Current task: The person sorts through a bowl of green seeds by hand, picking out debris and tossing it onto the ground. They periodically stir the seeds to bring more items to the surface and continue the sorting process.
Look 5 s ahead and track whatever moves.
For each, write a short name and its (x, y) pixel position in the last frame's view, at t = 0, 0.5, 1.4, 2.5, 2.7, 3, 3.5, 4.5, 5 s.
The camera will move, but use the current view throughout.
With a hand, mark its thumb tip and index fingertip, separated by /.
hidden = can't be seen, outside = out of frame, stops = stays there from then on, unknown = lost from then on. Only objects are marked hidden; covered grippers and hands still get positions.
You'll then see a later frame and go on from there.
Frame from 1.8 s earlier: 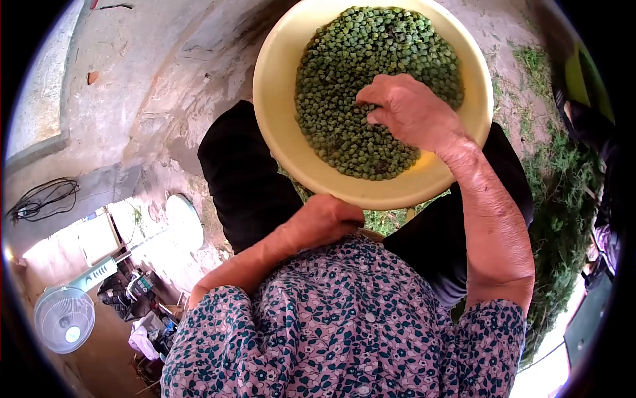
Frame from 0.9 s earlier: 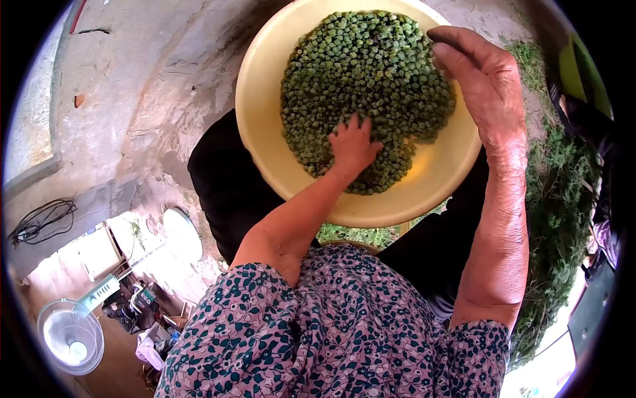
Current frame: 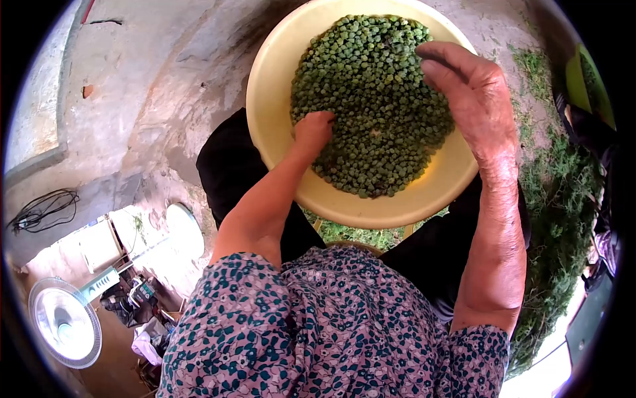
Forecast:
left hand: (328, 124)/(331, 119) (337, 126)/(337, 121) (384, 208)/(383, 205) (337, 147)/(339, 130) (361, 176)/(367, 155) (382, 203)/(397, 186) (336, 135)/(330, 113) (336, 201)/(340, 183) (322, 127)/(309, 115)
right hand: (428, 64)/(422, 52) (420, 64)/(414, 54) (407, 87)/(404, 73) (409, 78)/(405, 64) (406, 77)/(402, 64) (401, 80)/(397, 67) (398, 77)/(394, 64) (397, 88)/(392, 74) (395, 84)/(390, 71)

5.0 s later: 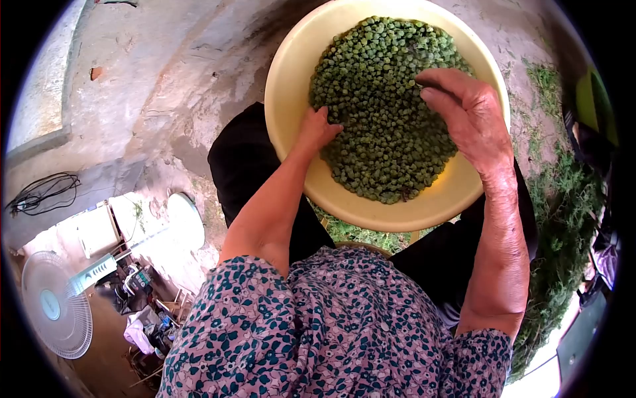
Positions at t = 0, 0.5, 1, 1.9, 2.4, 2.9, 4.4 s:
pile of green seeds: (386, 107) (386, 106) (387, 106) (390, 106) (399, 117) (396, 104) (416, 105)
left hand: (338, 128)/(325, 114) (399, 139)/(389, 114) (392, 202)/(401, 186) (378, 175)/(382, 155) (351, 133)/(354, 102) outside outside
right hand: (428, 93)/(424, 81) (436, 84)/(433, 70) (440, 87)/(436, 75) (456, 89)/(453, 76) (466, 115)/(464, 102) (412, 144)/(409, 134) (360, 128)/(365, 121)

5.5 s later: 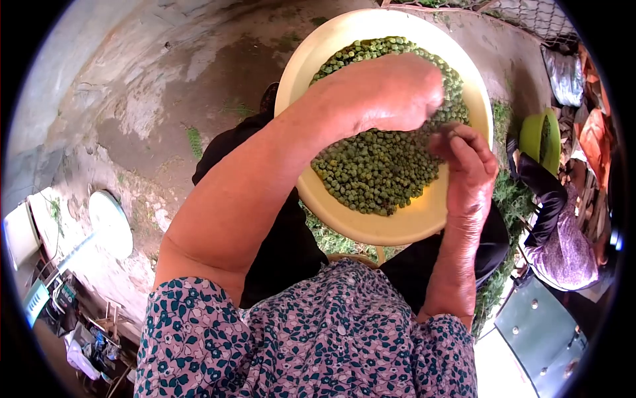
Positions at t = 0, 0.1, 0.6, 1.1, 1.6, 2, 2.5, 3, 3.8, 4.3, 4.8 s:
pile of green seeds: (388, 144) (388, 144) (388, 144) (407, 134) (395, 133) (398, 125) (400, 128) (381, 135) stops
left hand: (407, 119)/(413, 112) (387, 120)/(393, 115) (405, 107)/(415, 85) (417, 107)/(423, 87) (403, 95)/(409, 75) (399, 87)/(398, 66) (407, 84)/(403, 69) (402, 81)/(391, 71) (394, 79)/(385, 70) (379, 72)/(377, 71) (399, 71)/(385, 70)
right hand: (459, 140)/(453, 126) (487, 153)/(484, 144) (435, 144)/(436, 136) (334, 146)/(348, 128) (376, 212)/(375, 200) (369, 133)/(370, 125) (357, 114)/(361, 119) (371, 128)/(371, 122) (358, 165)/(356, 163) (366, 176)/(367, 169) (369, 177)/(367, 176)

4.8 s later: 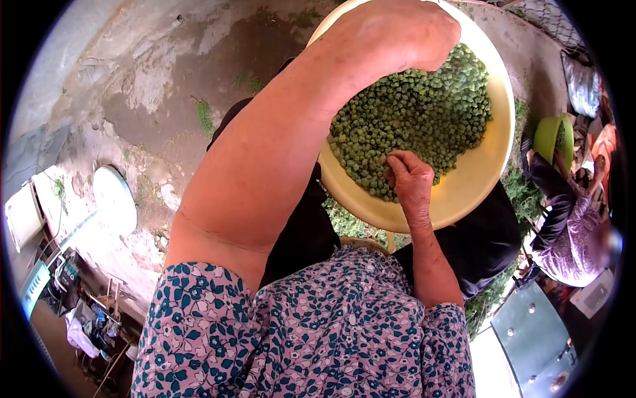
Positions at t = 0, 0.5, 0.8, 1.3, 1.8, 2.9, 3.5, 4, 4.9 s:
pile of green seeds: (409, 114) (409, 114) (409, 114) (409, 114) (409, 114) (424, 113) (411, 116) (416, 115) (426, 120)
left hand: (434, 50)/(419, 47) (433, 50)/(418, 48) (446, 42)/(436, 42) (436, 48)/(422, 52) (439, 25)/(452, 31) (457, 44)/(470, 52) (457, 63)/(455, 64) (443, 69)/(445, 47) (442, 69)/(438, 53)
right hand: (390, 158)/(388, 157) (395, 161)/(389, 158) (396, 156)/(390, 154) (396, 158)/(391, 154) (356, 228)/(350, 221) (370, 162)/(378, 141) (419, 139)/(428, 123) (381, 151)/(382, 135) (389, 102)/(392, 105)

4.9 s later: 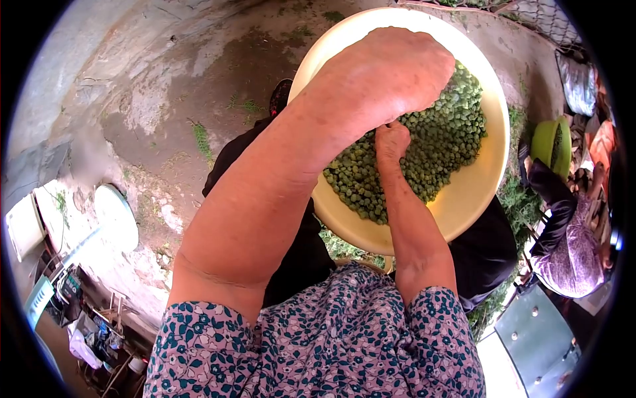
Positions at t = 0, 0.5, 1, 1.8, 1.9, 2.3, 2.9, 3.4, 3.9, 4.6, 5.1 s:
pile of green seeds: (415, 137) (400, 147) (400, 147) (407, 141) (407, 140) (419, 136) stops
small green seed with stem: hidden hidden hidden hidden hidden hidden (484, 134) (485, 130) (474, 111) (468, 121) (440, 176)
left hand: (421, 95)/(417, 76) (429, 108)/(427, 93) (425, 125)/(429, 123) (419, 128)/(427, 111) (418, 126)/(425, 109) (420, 132)/(427, 116) (485, 146)/(485, 134) (485, 140)/(485, 125) (475, 123)/(476, 104) (475, 128)/(470, 123) (437, 187)/(448, 181)
right hand: (378, 121)/(382, 123) (442, 123)/(435, 121) (498, 151)/(498, 149) (450, 173)/(449, 168) (445, 173)/(444, 170) (444, 169)/(443, 169) (494, 138)/(488, 135) (493, 136)/(489, 128) (474, 123)/(476, 112) (470, 124)/(466, 125) (561, 139)/(559, 140)

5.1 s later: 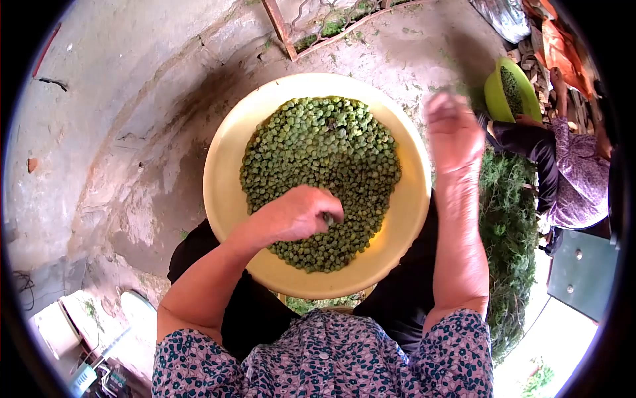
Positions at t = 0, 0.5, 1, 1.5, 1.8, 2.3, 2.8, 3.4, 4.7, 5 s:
pile of green seeds: (320, 177) (320, 177) (320, 177) (320, 177) (320, 177) (320, 177) (320, 177) (320, 177) (319, 184) (315, 189)
left hand: (328, 227)/(339, 218) (323, 220)/(332, 207) (321, 201)/(326, 187) (319, 155)/(318, 146) (315, 151)/(318, 147) (305, 139)/(315, 142) (321, 163)/(323, 163) (322, 220)/(327, 218) (314, 206)/(316, 200) (312, 203)/(312, 197)
right hand: (452, 99)/(447, 102) (380, 142)/(381, 126) (372, 132)/(376, 133) (324, 154)/(321, 155) (324, 152)/(324, 158) (345, 137)/(335, 144) (346, 137)/(338, 142) (456, 115)/(457, 111) (350, 231)/(349, 226) (378, 193)/(376, 190)

